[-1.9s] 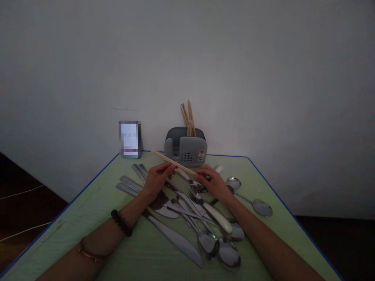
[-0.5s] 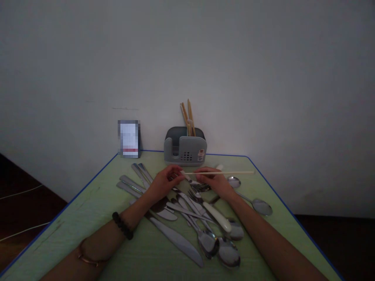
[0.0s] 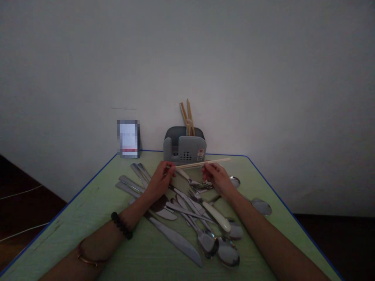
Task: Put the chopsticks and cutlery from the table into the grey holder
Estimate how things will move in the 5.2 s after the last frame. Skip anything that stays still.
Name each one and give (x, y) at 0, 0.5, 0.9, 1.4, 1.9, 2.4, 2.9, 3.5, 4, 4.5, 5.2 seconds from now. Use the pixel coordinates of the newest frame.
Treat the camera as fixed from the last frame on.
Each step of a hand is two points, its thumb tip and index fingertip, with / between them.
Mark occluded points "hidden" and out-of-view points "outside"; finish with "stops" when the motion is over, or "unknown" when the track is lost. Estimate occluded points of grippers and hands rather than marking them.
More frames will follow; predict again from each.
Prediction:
pair of pale wooden chopsticks: (202, 164) (200, 166) (201, 167) (201, 167) (201, 161) (225, 139) (203, 121) (195, 131) (193, 128) stops
white-handled fork: (214, 172) (214, 172) (214, 172) (214, 172) (214, 172) (214, 172) (214, 172) (214, 172) (214, 172) (214, 172) (206, 187)
left hand: (175, 166)/(174, 168) (182, 173)/(182, 173) (182, 174)/(181, 178) (181, 173)/(179, 179) (180, 173)/(183, 171) (185, 177)/(185, 179) (186, 180)/(186, 183) (185, 180)/(186, 183) (183, 180)/(186, 179) (181, 180)/(186, 178) (181, 182)/(186, 173)
right hand: (205, 163)/(204, 167) (204, 165)/(203, 169) (210, 160)/(205, 166) (210, 160)/(208, 165) (205, 158)/(203, 157) (237, 134)/(236, 133) (203, 117)/(201, 113) (202, 125)/(199, 122) (213, 175)/(214, 167) (211, 175)/(208, 165) (213, 182)/(201, 176)

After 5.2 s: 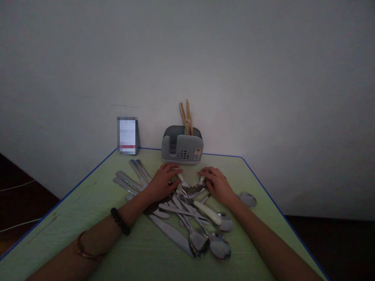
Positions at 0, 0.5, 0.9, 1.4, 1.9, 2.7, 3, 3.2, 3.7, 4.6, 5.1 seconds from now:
white-handled fork: (201, 181) (202, 177) (206, 169) (202, 170) (198, 174) (200, 176) (201, 175) (201, 175) (198, 176) stops
white-handled fork: (182, 180) (184, 179) (181, 170) (177, 168) (180, 168) (180, 169) (179, 170) (178, 173) (181, 171) stops
left hand: (178, 180)/(183, 171) (180, 179)/(180, 177) (178, 174)/(182, 169) (177, 171)/(179, 168) (178, 171)/(180, 168) (176, 173)/(179, 168) (175, 174)/(179, 167) (175, 174)/(179, 169) (181, 176)/(184, 169) stops
right hand: (209, 180)/(197, 174) (206, 178)/(201, 175) (207, 173)/(201, 166) (207, 174)/(204, 169) (205, 177)/(202, 174) (209, 179)/(202, 173) (209, 179)/(203, 174) (209, 179)/(203, 174) (208, 179)/(199, 175) (200, 180)/(196, 174) (200, 179)/(196, 175)

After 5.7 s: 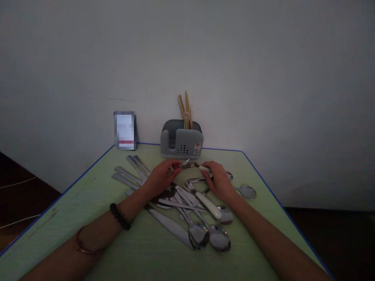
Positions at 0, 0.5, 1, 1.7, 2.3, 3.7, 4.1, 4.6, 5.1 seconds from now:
white-handled fork: (201, 167) (207, 164) (205, 165) (177, 128) (167, 112) (185, 148) (188, 140) (159, 103) (178, 119)
left hand: (180, 169)/(181, 164) (180, 170)/(182, 170) (182, 174)/(186, 164) (178, 166)/(179, 162) (174, 164)/(176, 163) (173, 159)/(176, 156) (181, 126)/(183, 125) (163, 94)/(156, 84) (179, 116)/(179, 110)
right hand: (203, 172)/(201, 167) (209, 167)/(206, 163) (209, 163)/(209, 164) (178, 128)/(178, 129) (167, 108)/(160, 106) (185, 146)/(184, 146) (186, 148)/(188, 150) (199, 142)/(197, 140) (202, 150)/(205, 143)

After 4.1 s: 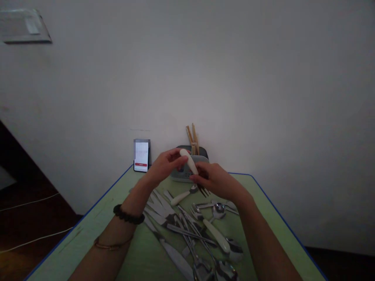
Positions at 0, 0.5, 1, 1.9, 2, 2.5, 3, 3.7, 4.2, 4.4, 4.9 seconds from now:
white-handled fork: (194, 169) (171, 140) (186, 147) (189, 153) stops
white-handled fork: (185, 195) (185, 195) (185, 195) (185, 195) (185, 195) (185, 195) (185, 195) (189, 184) (192, 174) (188, 166) (176, 145)
left hand: (188, 158)/(190, 155) (174, 134)/(169, 125) (186, 144)/(186, 139) (188, 153)/(186, 154) (188, 154)/(186, 154) (182, 149)/(181, 147) (181, 197)/(182, 189) (187, 182)/(188, 183) (189, 164)/(191, 167) (190, 166)/(189, 165) (175, 140)/(172, 135)
right hand: (192, 176)/(194, 178) (204, 169)/(202, 166) (208, 175)/(211, 168) (205, 178)/(207, 173) (205, 178)/(207, 173) (207, 178)/(209, 174) (201, 188)/(199, 184) (189, 189)/(188, 188) (190, 170)/(190, 185) (190, 169)/(187, 174) (199, 161)/(199, 152)

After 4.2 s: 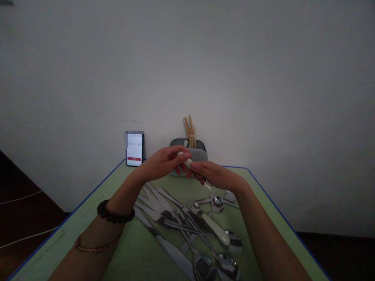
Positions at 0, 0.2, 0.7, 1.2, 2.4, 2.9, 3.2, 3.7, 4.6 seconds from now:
white-handled fork: (192, 167) (187, 159) (175, 135) (176, 132) (181, 142) stops
large white-handled fork: (209, 221) (209, 221) (209, 221) (209, 221) (209, 221) (209, 221) (209, 221) (207, 222) (190, 186)
left hand: (189, 156)/(191, 160) (190, 159)/(189, 158) (173, 130)/(170, 125) (181, 129)/(176, 117) (182, 146)/(182, 134) (170, 140)/(166, 136) (196, 198)/(194, 193) (192, 207)/(192, 203) (186, 189)/(183, 186)
right hand: (190, 163)/(190, 179) (189, 162)/(186, 168) (199, 153)/(198, 144) (200, 156)/(203, 148) (199, 161)/(202, 149) (201, 163)/(207, 149) (206, 172)/(206, 170) (205, 181)/(208, 189) (197, 191)/(205, 196)

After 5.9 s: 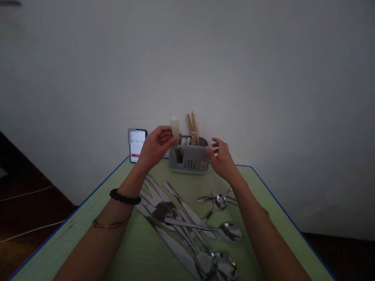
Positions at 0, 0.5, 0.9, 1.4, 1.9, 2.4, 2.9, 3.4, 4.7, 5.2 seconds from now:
large white-handled fork: (176, 138) (171, 128) (178, 142) (180, 144) stops
large steel spoon: (204, 228) (204, 228) (204, 228) (204, 228) (204, 228) (204, 228) (202, 226) (204, 206) (200, 197) (200, 196)
steel table knife: (169, 241) (169, 241) (169, 241) (169, 241) (169, 241) (169, 241) (179, 247) (172, 217) stops
bunch of steel knives: (159, 208) (159, 208) (159, 208) (159, 208) (159, 208) (159, 208) (154, 199) (151, 193) stops
round steel spoon: (195, 249) (195, 249) (195, 249) (195, 249) (195, 249) (195, 249) (197, 244) (195, 209) stops
steel serving spoon: (210, 251) (210, 251) (210, 251) (210, 251) (210, 251) (210, 251) (213, 250) (210, 214) (209, 219) (209, 219)
left hand: (179, 139)/(174, 130) (174, 128)/(158, 112) (179, 143)/(177, 131) (178, 143)/(180, 137) (169, 140)/(172, 139) (180, 183)/(181, 183) (187, 243)/(199, 208) (187, 201)/(189, 197) (182, 189)/(180, 183) (180, 186)/(178, 183)
right hand: (207, 147)/(211, 138) (202, 157)/(206, 144) (202, 157)/(205, 145) (203, 160)/(205, 147) (205, 159)/(206, 146) (206, 162)/(210, 151) (215, 209)/(214, 192) (222, 191)/(220, 182) (211, 207)/(209, 205) (212, 202)/(211, 204)

